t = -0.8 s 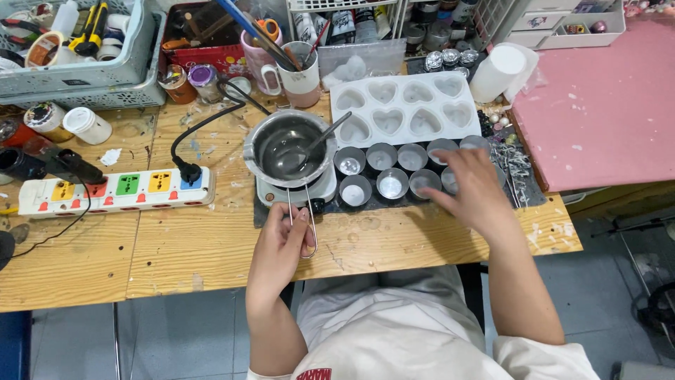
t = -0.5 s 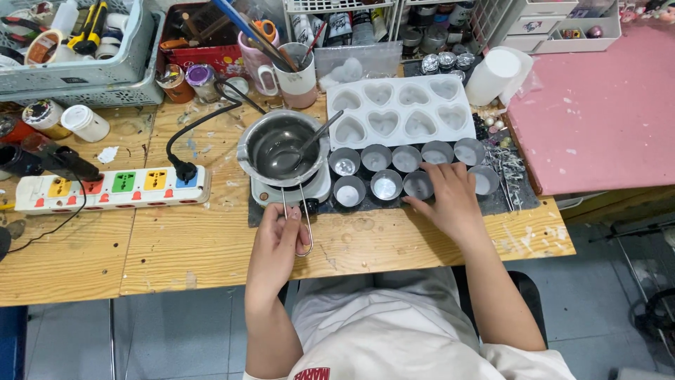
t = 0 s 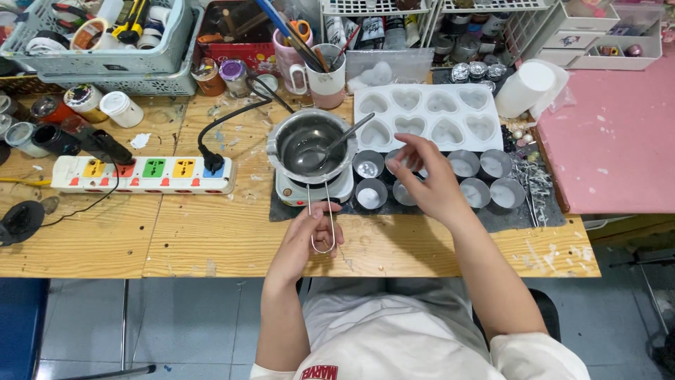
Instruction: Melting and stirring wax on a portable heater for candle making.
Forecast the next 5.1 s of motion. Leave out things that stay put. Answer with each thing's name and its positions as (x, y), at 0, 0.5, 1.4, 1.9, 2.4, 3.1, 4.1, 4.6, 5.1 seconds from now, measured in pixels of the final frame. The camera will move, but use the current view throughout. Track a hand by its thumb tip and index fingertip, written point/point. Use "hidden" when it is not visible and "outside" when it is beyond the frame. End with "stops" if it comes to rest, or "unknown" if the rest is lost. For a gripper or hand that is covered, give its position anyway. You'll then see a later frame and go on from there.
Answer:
metal spoon: (342, 139) (333, 126) (329, 137) (325, 142) (325, 144) (336, 132) (333, 131) (342, 143) (338, 152)
left hand: (318, 209)/(336, 211) (320, 207)/(338, 225) (324, 211)/(338, 234) stops
right hand: (390, 167)/(396, 138) (354, 122)/(347, 121) (344, 143)/(336, 138) (336, 146)/(330, 140) (339, 145)/(333, 139) (354, 132)/(349, 130) (349, 133)/(344, 131) (359, 137)/(350, 137) (355, 146)/(350, 148)

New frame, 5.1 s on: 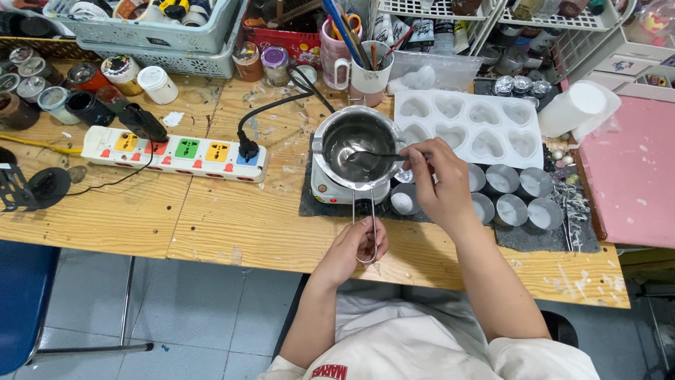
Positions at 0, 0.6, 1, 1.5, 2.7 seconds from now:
metal spoon: (390, 156) (401, 140) (394, 161) (403, 141) (398, 168)
right hand: (411, 152)/(404, 153) (431, 139)/(422, 137) (419, 150)/(413, 153) (437, 137)/(428, 136) (429, 160)/(420, 160)

